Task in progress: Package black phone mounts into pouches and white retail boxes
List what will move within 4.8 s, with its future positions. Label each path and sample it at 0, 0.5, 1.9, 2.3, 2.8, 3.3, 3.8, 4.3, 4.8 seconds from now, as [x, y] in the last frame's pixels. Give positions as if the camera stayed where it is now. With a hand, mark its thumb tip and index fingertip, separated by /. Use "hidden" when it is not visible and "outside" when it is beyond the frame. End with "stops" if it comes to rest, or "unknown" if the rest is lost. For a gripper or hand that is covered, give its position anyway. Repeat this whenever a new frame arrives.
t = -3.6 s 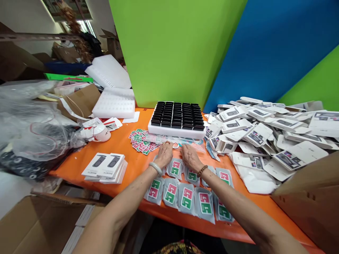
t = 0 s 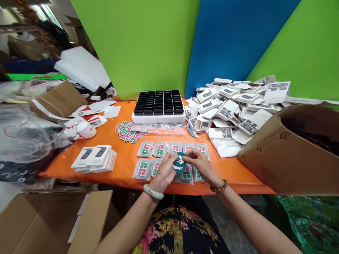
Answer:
teal ring: [181, 157] [191, 157] hidden [201, 152] stops
white ring: hidden hidden hidden [173, 162] [174, 152] hidden hidden hidden [174, 151]
teal ring: hidden hidden hidden hidden [167, 167] [164, 162] [160, 151] hidden hidden
white ring: hidden hidden hidden hidden hidden hidden [150, 166] [151, 157] [146, 150]
left hand: [181, 151]/[177, 154] [193, 158]/[190, 158] [177, 156]/[175, 158] [174, 157]/[173, 156] [167, 160]/[163, 159] [161, 157]/[158, 156] [151, 160]/[150, 160] [145, 159]/[148, 160] [142, 164]/[143, 164]
right hand: [181, 157]/[186, 157] [194, 158]/[197, 159] [189, 147]/[192, 148] [173, 160]/[179, 162] [173, 148]/[179, 149] [161, 159]/[165, 159] [160, 147]/[161, 145] [150, 153]/[154, 154] [145, 147]/[145, 148]

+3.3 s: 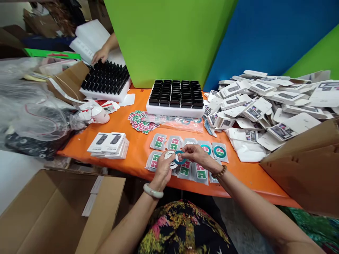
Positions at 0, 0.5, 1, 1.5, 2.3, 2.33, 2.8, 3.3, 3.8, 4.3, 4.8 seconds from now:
teal ring: [180, 157] [175, 145] hidden hidden [175, 144] stops
white ring: hidden [164, 160] [165, 150] [159, 142] stops
white ring: hidden hidden hidden hidden [148, 179] [148, 179] [167, 173] [170, 165] stops
white ring: hidden hidden hidden hidden hidden hidden [162, 179] [156, 177] [181, 168] [184, 167] [184, 168]
left hand: [179, 152]/[174, 151] [168, 154]/[166, 154] [163, 153]/[163, 153] [159, 157]/[158, 157] [145, 170]/[146, 172] [146, 170]/[146, 172] [165, 167]/[163, 169] [158, 168]/[155, 169] [176, 162]/[173, 161] [182, 178]/[183, 175] [161, 149]/[162, 147]
right hand: [179, 155]/[182, 155] [176, 141]/[176, 139] [166, 146]/[169, 148] [160, 140]/[160, 140] [156, 157]/[155, 157] [156, 156]/[155, 157] [164, 168]/[170, 168] [171, 159]/[174, 160] [182, 166]/[185, 164] [186, 162]/[185, 162] [187, 165]/[183, 163]

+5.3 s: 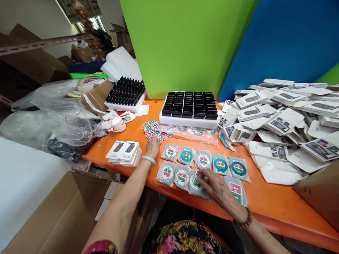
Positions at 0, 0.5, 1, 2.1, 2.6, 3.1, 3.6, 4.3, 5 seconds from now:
teal ring: hidden hidden hidden [194, 132] [199, 134] [201, 132] [230, 148] [237, 189] [238, 190]
left hand: [159, 143]/[159, 143] [157, 141]/[158, 141] [157, 143]/[158, 143] [190, 132]/[192, 132] [191, 135]/[192, 134] [194, 134]/[194, 133] [193, 134]/[195, 134] unknown
right hand: [200, 179]/[198, 176] [223, 165]/[222, 165] [212, 150]/[209, 152] [195, 133]/[196, 130] [200, 138]/[199, 138] [201, 135]/[200, 136] [232, 153]/[229, 153] [250, 199]/[240, 192] [245, 188]/[236, 181]

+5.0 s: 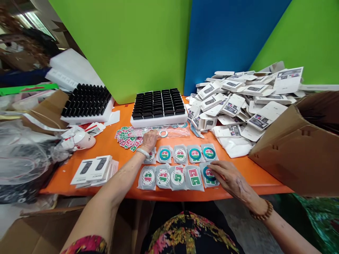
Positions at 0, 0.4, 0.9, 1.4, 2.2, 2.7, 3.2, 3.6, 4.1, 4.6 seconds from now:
teal ring: hidden [173, 146] [196, 175] [195, 177] stops
left hand: [158, 134]/[157, 135] [173, 140]/[172, 146] [191, 167]/[192, 169] [174, 180]/[175, 177] [150, 169]/[144, 158] [161, 170]/[159, 158] unknown
right hand: [213, 171]/[206, 167] [192, 153]/[189, 148] [199, 171]/[203, 171] [207, 170]/[205, 169] [199, 183]/[200, 170] [192, 185]/[193, 169] outside outside outside [328, 148]/[319, 142]

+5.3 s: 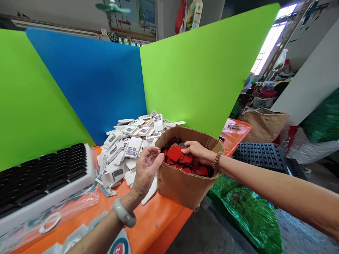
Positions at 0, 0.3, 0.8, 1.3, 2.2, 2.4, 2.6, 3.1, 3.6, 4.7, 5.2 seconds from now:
stack of red adhesive pads: [178, 154] [183, 151] [190, 146] outside outside outside outside outside outside outside outside
left hand: [164, 154]/[161, 151] [162, 154]/[160, 154] [158, 163]/[157, 165] [81, 247]/[110, 238] outside outside outside outside outside outside outside
right hand: [183, 153]/[185, 150] [187, 148]/[188, 145] [187, 143]/[192, 140] outside/[101, 245] outside outside outside outside outside outside outside/[74, 250]

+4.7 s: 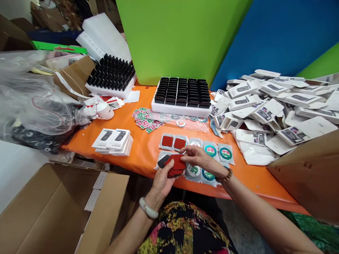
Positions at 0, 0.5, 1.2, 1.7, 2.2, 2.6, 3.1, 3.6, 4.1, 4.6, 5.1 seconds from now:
stack of red adhesive pads: [174, 165] [183, 168] [191, 170] [199, 175] [204, 172] [206, 177] [206, 177] [205, 188] [208, 188] [192, 189] [194, 190]
red adhesive pad: [179, 162] [196, 146] stops
red adhesive pad: hidden hidden [199, 165] [211, 149] stops
red adhesive pad: hidden hidden hidden hidden [209, 171] [231, 152] [228, 152] stops
red adhesive pad: hidden hidden hidden hidden hidden hidden [211, 178] [232, 174] [229, 172] hidden hidden
red adhesive pad: hidden hidden hidden hidden hidden hidden hidden hidden [211, 188] [216, 176] [210, 173]
left hand: [175, 160]/[174, 157] [180, 161]/[183, 160] [195, 165]/[191, 159] [200, 169]/[199, 167] [207, 165]/[204, 162] [208, 169]/[207, 169] [209, 172]/[206, 168] [210, 181]/[208, 179] [213, 184]/[208, 179] [200, 184]/[197, 182] [201, 187]/[196, 184]
right hand: [181, 154]/[181, 153] [200, 144]/[200, 142] [201, 161]/[201, 160] [214, 146]/[213, 146] [215, 166]/[214, 163] [236, 150]/[238, 149] [225, 163]/[222, 162] [236, 171]/[235, 171] [225, 177]/[223, 173] [217, 169]/[213, 167] [207, 165]/[203, 165]

